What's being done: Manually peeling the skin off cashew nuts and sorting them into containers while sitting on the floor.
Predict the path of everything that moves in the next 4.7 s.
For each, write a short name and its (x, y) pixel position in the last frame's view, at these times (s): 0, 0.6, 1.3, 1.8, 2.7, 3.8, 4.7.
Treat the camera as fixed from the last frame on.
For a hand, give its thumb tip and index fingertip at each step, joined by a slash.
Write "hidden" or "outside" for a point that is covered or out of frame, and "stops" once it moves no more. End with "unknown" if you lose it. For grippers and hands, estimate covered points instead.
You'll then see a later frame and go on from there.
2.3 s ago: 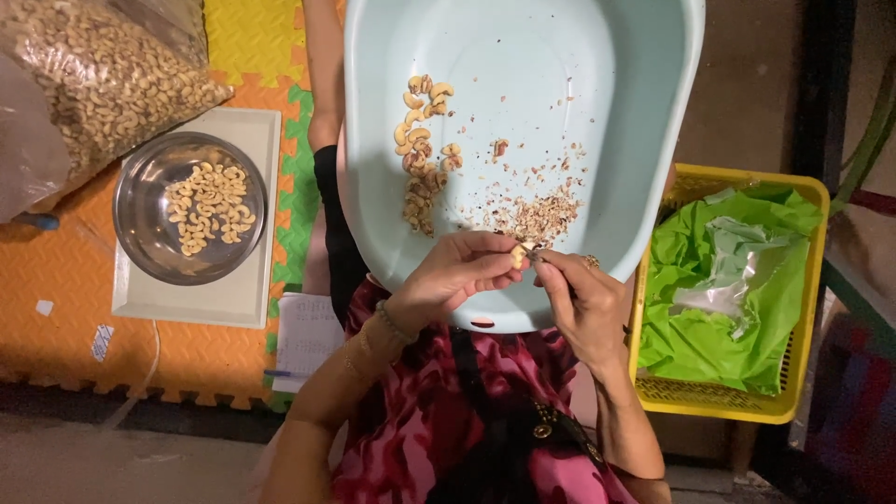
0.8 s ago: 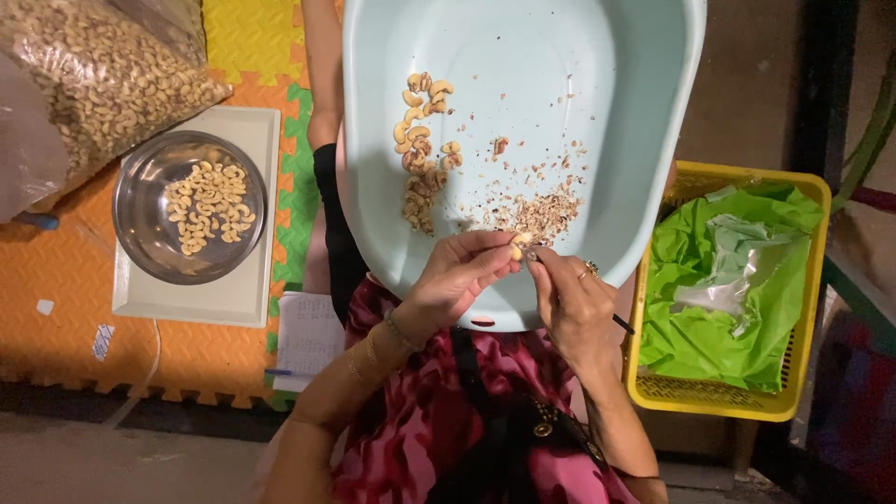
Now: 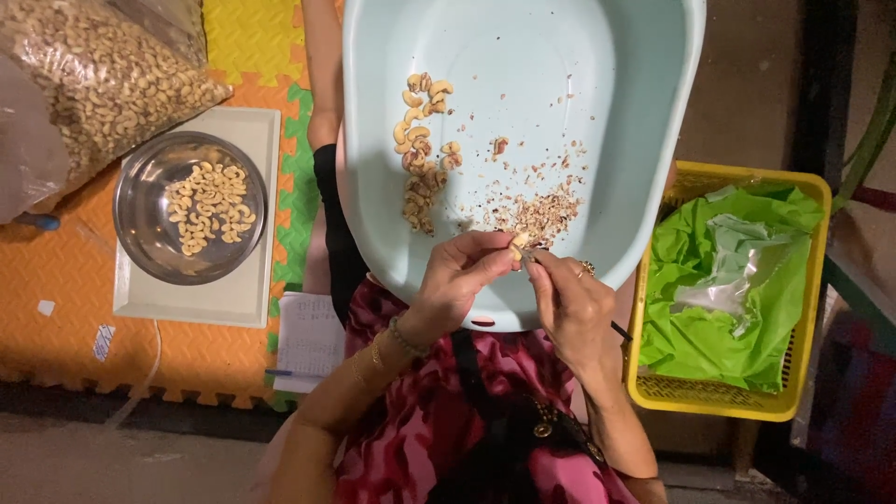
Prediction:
small black-handled peeling knife: (529, 258) (545, 252) (530, 257) (559, 239) (554, 243) (557, 229) (543, 256)
cashew nut: (519, 246) (522, 263) (513, 254) (243, 182) hidden hidden hidden
cashew nut: (414, 115) (414, 115) (414, 115) (414, 115) hidden (536, 241) (535, 243)
left hand: (510, 258)/(511, 242) (514, 263)/(522, 250) (501, 250)/(511, 240) (246, 193)/(232, 185) (418, 106)/(431, 105) (527, 255)/(534, 221) (523, 260)/(537, 227)
right hand: (534, 265)/(530, 259) (531, 260)/(535, 252) (535, 264)/(537, 255) (570, 250)/(566, 244) (561, 251)/(559, 243) (544, 234)/(549, 225) (551, 265)/(540, 258)

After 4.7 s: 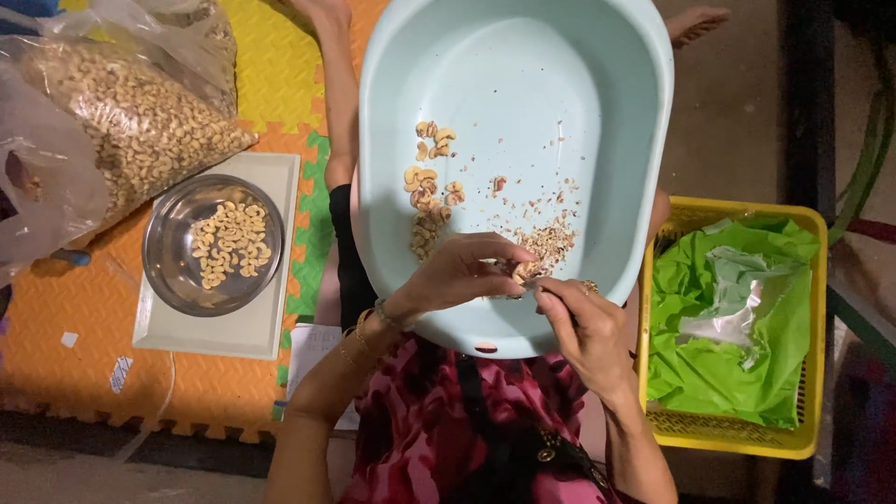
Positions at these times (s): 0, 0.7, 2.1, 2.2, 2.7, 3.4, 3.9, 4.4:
left hand: (516, 289)/(527, 258) (513, 284)/(523, 252) (505, 284)/(513, 258) stops

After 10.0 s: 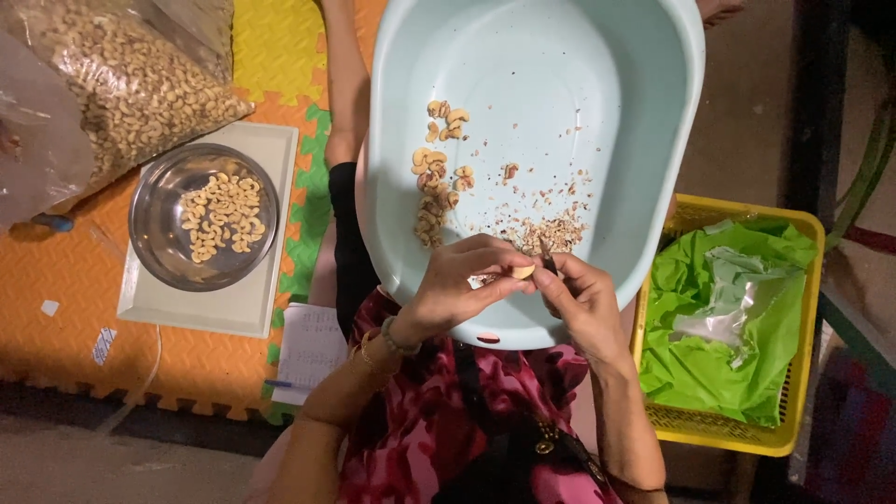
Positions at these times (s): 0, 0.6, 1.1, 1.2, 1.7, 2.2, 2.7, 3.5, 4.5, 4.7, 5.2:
small black-handled peeling knife: (549, 263) (575, 256) (571, 253) (568, 255) (562, 260) (562, 236) (557, 249) (536, 268) (532, 270) (537, 270) (559, 260)
cashew nut: (420, 155) (420, 155) (420, 155) (429, 162) (477, 194) (530, 231) (529, 243) (526, 250) (520, 255) (519, 257) (533, 253)
left hand: (525, 287)/(531, 265) (338, 203)/(331, 191) (331, 157)/(326, 159) (402, 164)/(407, 165) (443, 140)/(449, 151) (516, 244)/(530, 217) (515, 264)/(532, 229) (511, 265)/(527, 234) (511, 274)/(521, 242) (512, 270)/(520, 240) (524, 265)/(527, 238)
right hand: (539, 272)/(532, 274) (569, 269)/(557, 255) (565, 265)/(555, 252) (564, 268)/(553, 255) (555, 272)/(544, 261) (529, 255)/(539, 232) (548, 263)/(545, 249) (543, 278)/(529, 262) (540, 271)/(533, 262) (540, 277)/(526, 269) (538, 269)/(544, 253)

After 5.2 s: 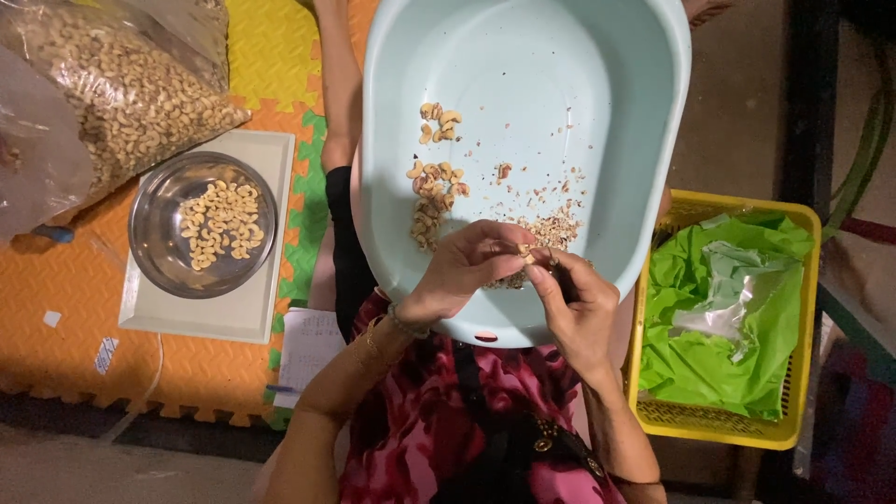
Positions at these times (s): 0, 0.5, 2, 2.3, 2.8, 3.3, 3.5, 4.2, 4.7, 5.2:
small black-handled peeling knife: (552, 262) (548, 265) (527, 281) (526, 282) (525, 278) (523, 271) (526, 273) (523, 268) (530, 268) (533, 268)
left hand: (518, 267)/(519, 240) (517, 270)/(518, 250) (506, 279)/(514, 245) (505, 280)/(516, 246) (506, 282)/(517, 248) (505, 279)/(512, 245) (507, 279)/(513, 244) (507, 277)/(512, 244) (508, 277)/(519, 241) (517, 275)/(528, 243)
right hand: (531, 271)/(536, 254) (534, 266)/(538, 255) (536, 293)/(524, 279) (536, 292)/(525, 278) (533, 288)/(524, 276) (535, 278)/(530, 269) (534, 281)/(526, 272) (536, 273)/(530, 265) stops

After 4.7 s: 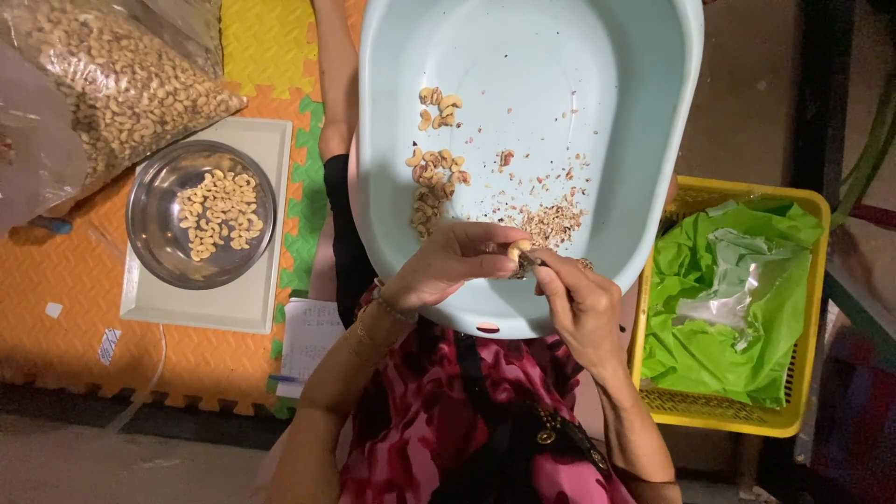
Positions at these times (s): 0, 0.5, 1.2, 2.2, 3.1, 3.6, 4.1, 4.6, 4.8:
small black-handled peeling knife: (532, 260) (535, 261) (529, 269) (526, 261) (525, 257) (532, 253) (556, 251) (596, 246) (599, 245)
cashew nut: (519, 251) (525, 249) (521, 247) (516, 244) (516, 244) (521, 246) (529, 253) (535, 259) (537, 261)
left hand: (509, 270)/(521, 233) (518, 268)/(530, 235) (515, 268)/(521, 233) (508, 268)/(511, 235) (514, 268)/(511, 233) (518, 264)/(522, 243) (506, 247)/(515, 253) (521, 269)/(522, 268) (534, 264)/(536, 258)
right hand: (543, 268)/(530, 258) (542, 269)/(529, 253) (536, 276)/(523, 264) (532, 258)/(530, 250) (530, 268)/(526, 257) (542, 256)/(540, 243) (540, 260)/(544, 244) (575, 254)/(574, 243) (577, 253)/(574, 242)

